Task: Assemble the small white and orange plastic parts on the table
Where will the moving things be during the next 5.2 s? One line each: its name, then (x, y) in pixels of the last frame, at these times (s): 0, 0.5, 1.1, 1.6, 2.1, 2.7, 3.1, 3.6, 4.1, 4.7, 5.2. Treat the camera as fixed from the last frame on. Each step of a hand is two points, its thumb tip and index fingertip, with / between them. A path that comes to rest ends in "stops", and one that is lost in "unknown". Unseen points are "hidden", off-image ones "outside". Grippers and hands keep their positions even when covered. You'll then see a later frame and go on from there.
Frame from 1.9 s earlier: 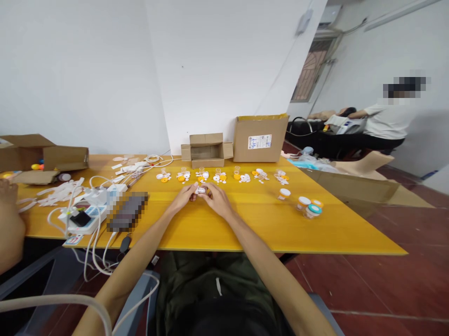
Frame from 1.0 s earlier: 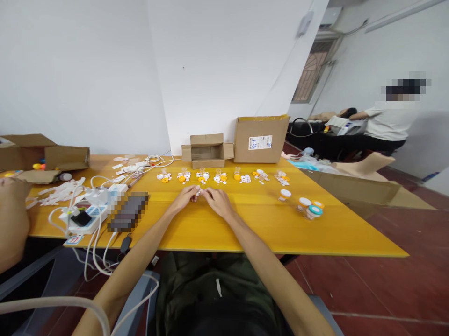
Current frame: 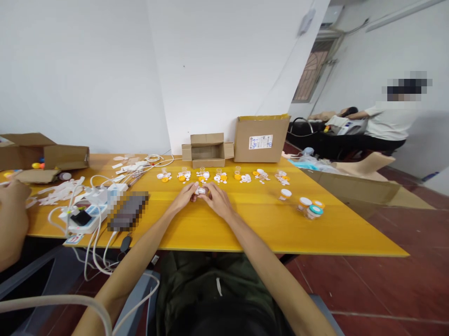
right hand: (198, 195)/(198, 190) (197, 195)/(199, 192) (200, 194)/(196, 190) (200, 193)/(199, 191) (198, 194)/(203, 198) (196, 198)/(200, 191) stops

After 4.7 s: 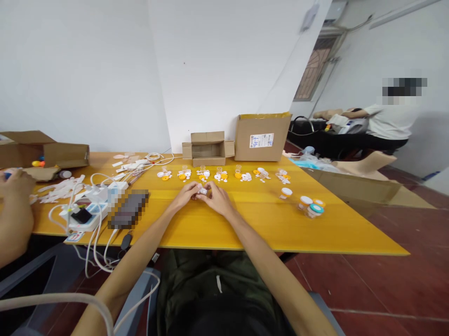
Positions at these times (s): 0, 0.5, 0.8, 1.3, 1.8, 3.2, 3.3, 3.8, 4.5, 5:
white and orange plastic toy: (203, 191) (203, 191) (203, 191) (203, 191) (203, 191) (203, 189) (203, 189) (204, 188) (204, 190) (217, 194)
left hand: (204, 186)/(199, 192) (204, 186)/(199, 193) (204, 186)/(199, 192) (204, 186)/(200, 193) (205, 187)/(201, 193) (203, 186)/(200, 192) (203, 186)/(201, 191) (202, 189)/(205, 186) (203, 191)/(205, 182) (203, 189)/(203, 179)
right hand: (197, 196)/(201, 191) (197, 195)/(201, 192) (196, 195)/(200, 192) (196, 196)/(200, 193) (196, 196)/(200, 193) (200, 192)/(200, 189) (200, 192)/(200, 189) (200, 191)/(201, 191) (200, 195)/(201, 193) (212, 198)/(211, 190)

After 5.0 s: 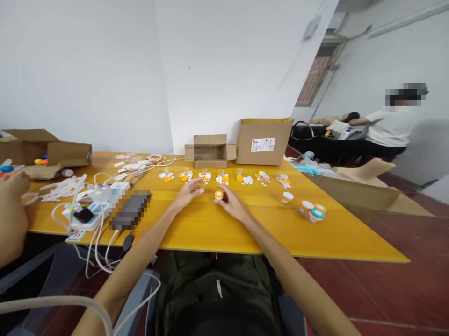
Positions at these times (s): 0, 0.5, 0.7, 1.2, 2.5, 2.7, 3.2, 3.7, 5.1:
white and orange plastic toy: (219, 196) (268, 201) (283, 202) hidden (295, 205) stops
left hand: (204, 191)/(205, 181) (201, 188)/(200, 186) (198, 185)/(197, 186) (198, 186)/(197, 187) (197, 193)/(199, 192) (198, 192)/(199, 191) (198, 192)/(199, 192) (200, 195)/(202, 193) (199, 190)/(199, 189)
right hand: (214, 201)/(213, 192) (265, 201)/(265, 199) (279, 202)/(276, 196) (277, 199)/(273, 191) (209, 201)/(213, 185) (212, 194)/(217, 179) (212, 182)/(217, 170) (209, 178)/(213, 172) (201, 205)/(201, 200)

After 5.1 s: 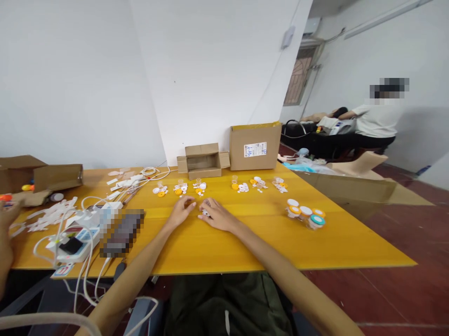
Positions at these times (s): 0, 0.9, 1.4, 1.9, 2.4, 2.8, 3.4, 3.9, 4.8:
left hand: (195, 203)/(195, 202) (202, 215)/(208, 205) (195, 213)/(207, 205) (195, 213)/(207, 205) (190, 213)/(204, 202) (190, 213)/(201, 200) (196, 210)/(196, 214) (194, 206)/(195, 210) (199, 219)/(196, 215)
right hand: (198, 219)/(198, 213) (210, 208)/(206, 202) (216, 210)/(205, 199) (217, 209)/(207, 200) (209, 207)/(206, 202) (206, 209)/(201, 204) (207, 206)/(204, 206) (208, 208)/(203, 207) (199, 209)/(197, 203)

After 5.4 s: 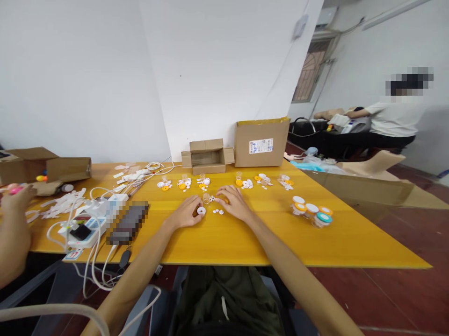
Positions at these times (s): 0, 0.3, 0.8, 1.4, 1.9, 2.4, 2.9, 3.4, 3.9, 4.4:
round white plastic disc: (201, 211) (205, 211) (208, 212) (210, 215) (207, 210) (204, 209) (205, 210) (205, 208) (203, 205) (204, 208)
tiny white plastic wheel: (221, 212) (221, 212) hidden hidden hidden hidden hidden hidden (210, 219) (210, 218)
left hand: (201, 213)/(202, 212) (205, 214)/(208, 210) (208, 216)/(211, 212) (210, 219)/(214, 213) (206, 214)/(209, 209) (204, 212)/(208, 207) (206, 213)/(208, 209) (205, 212)/(208, 208) (203, 208)/(205, 204) (204, 212)/(205, 208)
right hand: (213, 199)/(213, 199) (218, 209)/(220, 207) (220, 209)/(221, 212) (223, 206)/(221, 208) (218, 206)/(217, 209) (217, 208)/(216, 211) (214, 208)/(212, 211) (215, 206)/(215, 210) (206, 218)/(206, 221) (214, 210)/(212, 214)

